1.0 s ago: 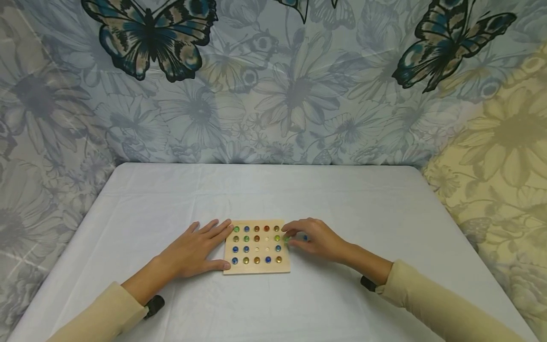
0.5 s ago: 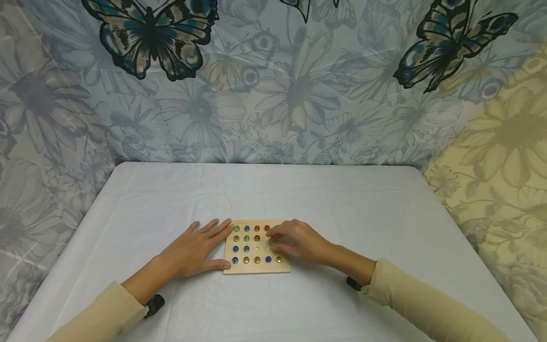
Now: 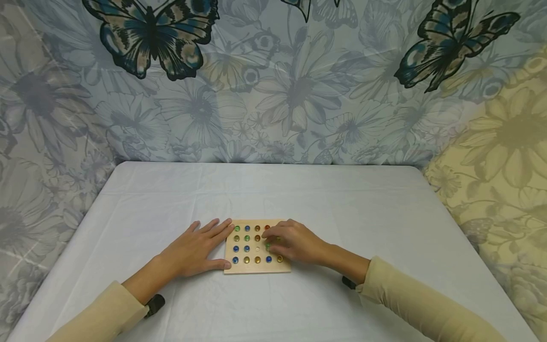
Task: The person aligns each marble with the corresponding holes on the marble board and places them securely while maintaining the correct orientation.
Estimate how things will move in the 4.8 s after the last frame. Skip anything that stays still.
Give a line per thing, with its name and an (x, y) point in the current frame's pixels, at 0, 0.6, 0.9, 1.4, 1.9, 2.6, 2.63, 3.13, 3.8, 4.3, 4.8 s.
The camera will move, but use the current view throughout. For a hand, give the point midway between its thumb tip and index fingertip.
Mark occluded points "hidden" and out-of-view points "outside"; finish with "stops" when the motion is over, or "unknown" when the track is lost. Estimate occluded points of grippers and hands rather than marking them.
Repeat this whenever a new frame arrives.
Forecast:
blue glass marble: (306, 238) (306, 238) (306, 238) (306, 238) (305, 238) (302, 234) (301, 234) (291, 233) (276, 233) (269, 235) (267, 237)
right hand: (272, 246) (279, 237) (293, 232) (309, 231) (310, 234) (307, 235) (307, 235) (296, 233) (280, 234) (273, 236) (270, 237)

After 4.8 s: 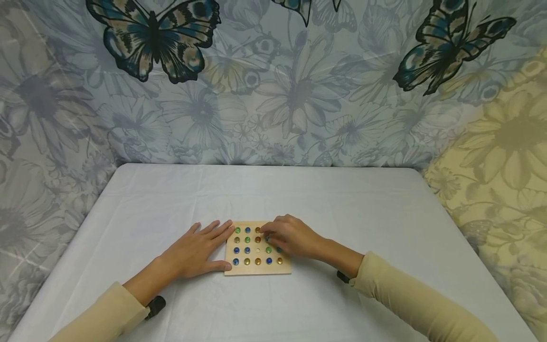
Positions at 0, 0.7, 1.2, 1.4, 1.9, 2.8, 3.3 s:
amber glass marble: (311, 246) (311, 246) (311, 246) (311, 246) (310, 245) (288, 240) (267, 243)
right hand: (270, 238) (294, 236) (314, 243) (317, 244) (316, 244) (294, 241) (274, 245)

